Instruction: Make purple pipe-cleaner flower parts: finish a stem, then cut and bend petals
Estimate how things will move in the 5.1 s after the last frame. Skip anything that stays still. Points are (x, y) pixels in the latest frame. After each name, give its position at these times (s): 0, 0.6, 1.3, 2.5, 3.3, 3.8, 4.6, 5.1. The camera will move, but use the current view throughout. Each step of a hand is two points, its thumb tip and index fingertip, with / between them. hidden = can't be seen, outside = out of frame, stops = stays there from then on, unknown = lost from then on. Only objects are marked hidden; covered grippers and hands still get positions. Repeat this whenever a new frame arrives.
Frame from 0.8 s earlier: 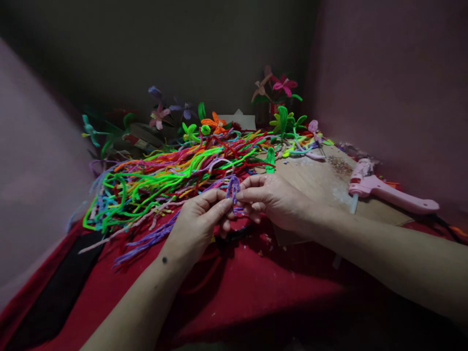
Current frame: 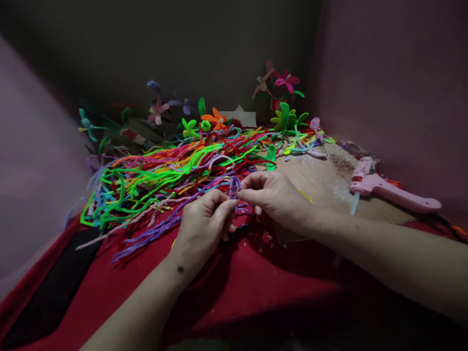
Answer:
purple pipe-cleaner petal: (234, 189) (235, 185) (235, 199) (230, 197) (230, 198) (231, 197) (230, 200) (241, 182)
left hand: (238, 201)/(235, 211) (238, 199)/(238, 209) (235, 198)/(235, 193) (236, 198)/(227, 209) (237, 205)/(229, 210) (236, 203)/(229, 200) (238, 199)/(236, 206) (251, 205)/(250, 217)
right hand: (239, 195)/(242, 198) (232, 194)/(234, 192) (230, 207)/(238, 220) (232, 206)/(242, 219) (230, 205)/(239, 207) (229, 203)/(236, 213) (229, 216)/(237, 223) (233, 190)/(244, 198)

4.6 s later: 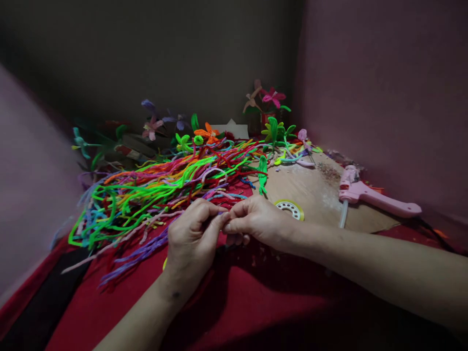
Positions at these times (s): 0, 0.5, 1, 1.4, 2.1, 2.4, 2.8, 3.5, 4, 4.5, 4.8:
purple pipe-cleaner petal: (222, 214) (232, 196) (222, 207) (218, 214) (222, 214) (221, 212) (218, 216) (217, 211) (216, 215) stops
left hand: (230, 213)/(228, 220) (242, 218)/(242, 231) (220, 210)/(222, 207) (220, 208)/(224, 213) (224, 215)/(225, 212) (226, 216)/(224, 221) (221, 214)/(222, 217) (220, 212)/(221, 206) (223, 217)/(224, 210) (225, 221)/(227, 214) (224, 222)/(225, 208)
right hand: (222, 230)/(229, 238) (224, 206)/(236, 213) (222, 214)/(234, 221) (215, 225)/(230, 235) (223, 221)/(234, 234) (224, 219)/(236, 233) (222, 218)/(224, 226) (232, 211)/(223, 207) (231, 216)/(227, 218) (231, 219)/(225, 222) (231, 219)/(225, 224)

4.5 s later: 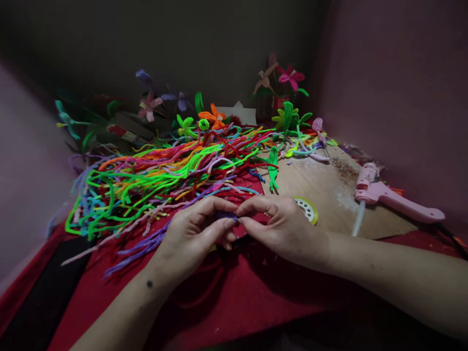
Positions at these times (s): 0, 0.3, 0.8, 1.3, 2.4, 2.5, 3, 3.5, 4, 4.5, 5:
purple pipe-cleaner petal: (227, 217) (228, 216) (229, 216) (229, 213) (236, 213) (235, 212) (237, 210) (241, 199) (243, 211) (237, 195) (262, 179)
left hand: (238, 221)/(239, 212) (238, 222)/(237, 205) (240, 224)/(238, 209) (234, 214)/(233, 217) (235, 219)/(235, 223) (235, 219)/(236, 222) (238, 217)/(240, 220) (247, 216)/(246, 223) (246, 221)/(244, 234) (240, 212)/(237, 224) (267, 191)/(260, 206)
right hand: (244, 218)/(237, 221) (244, 218)/(237, 223) (244, 218)/(239, 221) (231, 222)/(235, 231) (238, 222)/(244, 227) (239, 224)/(244, 228) (233, 224)/(242, 230) (237, 210)/(238, 212) (242, 205)/(241, 221) (262, 173)/(250, 188) (232, 291)/(252, 279)

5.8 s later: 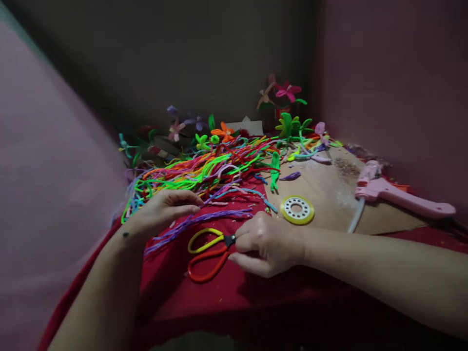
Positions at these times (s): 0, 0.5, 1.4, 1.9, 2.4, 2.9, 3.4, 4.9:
purple pipe cleaner: hidden hidden hidden hidden hidden (208, 213) (217, 195) (231, 207)
left hand: (201, 210)/(202, 208) (200, 218)/(200, 220) (192, 204)/(192, 206) (190, 206)/(190, 204) (198, 217)/(201, 222) (197, 218)/(197, 221) (213, 212)/(213, 217) (222, 204)/(224, 198)
right hand: (231, 258)/(253, 262) (232, 210)/(257, 223) (231, 216)/(254, 229) (232, 218)/(255, 230) (230, 218)/(254, 231) (232, 220)/(256, 231) (232, 193)/(227, 198) (250, 174)/(253, 176)

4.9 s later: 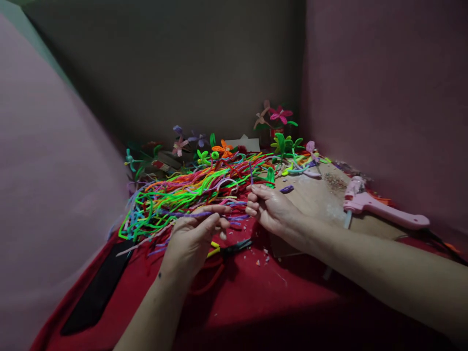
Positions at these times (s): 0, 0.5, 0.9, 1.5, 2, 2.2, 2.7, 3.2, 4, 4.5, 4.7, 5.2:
purple pipe cleaner: (231, 217) (235, 202) (222, 198) (223, 198) (218, 199) (217, 198) (216, 197) (217, 200) (224, 206) (225, 206) (225, 206) (231, 206)
left hand: (223, 214)/(225, 209) (241, 199)/(242, 194) (221, 190)/(225, 190) (227, 198)/(232, 195) (235, 204)/(240, 201) (227, 201)/(232, 200) (230, 203)/(234, 200) (234, 205)/(235, 209) (235, 204)/(231, 216) (236, 204)/(235, 210) (234, 204)/(233, 211) (233, 208)/(236, 213)
right hand: (249, 187)/(251, 190) (237, 201)/(240, 209) (241, 202)/(237, 212) (233, 207)/(228, 211) (237, 203)/(237, 209) (241, 205)/(233, 219) (237, 208)/(239, 220) (234, 206)/(237, 223) (234, 215)/(236, 226) (236, 219)/(233, 222) (236, 219)/(235, 221) (238, 214)/(239, 217)

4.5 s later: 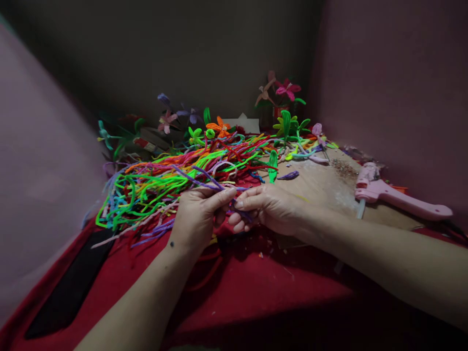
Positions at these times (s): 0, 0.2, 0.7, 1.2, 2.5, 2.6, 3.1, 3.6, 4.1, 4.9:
purple pipe cleaner: (223, 191) (223, 191) (231, 192) (230, 218) (229, 194) (227, 193) (229, 196) (234, 209) (231, 209) (236, 216)
left hand: (237, 190)/(236, 197) (236, 189)/(234, 198) (233, 194)/(237, 199) (234, 215)/(234, 210) (235, 204)/(229, 215) (231, 199)/(224, 210) (230, 202)/(227, 209) (232, 205)/(228, 215) (231, 198)/(226, 207) (234, 199)/(234, 206)
right hand: (236, 207)/(233, 210) (236, 206)/(235, 209) (239, 201)/(241, 205) (237, 210)/(241, 216) (238, 212)/(236, 218) (234, 207)/(231, 214) (236, 201)/(231, 209) (234, 208)/(231, 215) (233, 216)/(229, 214) (229, 220)/(236, 227)

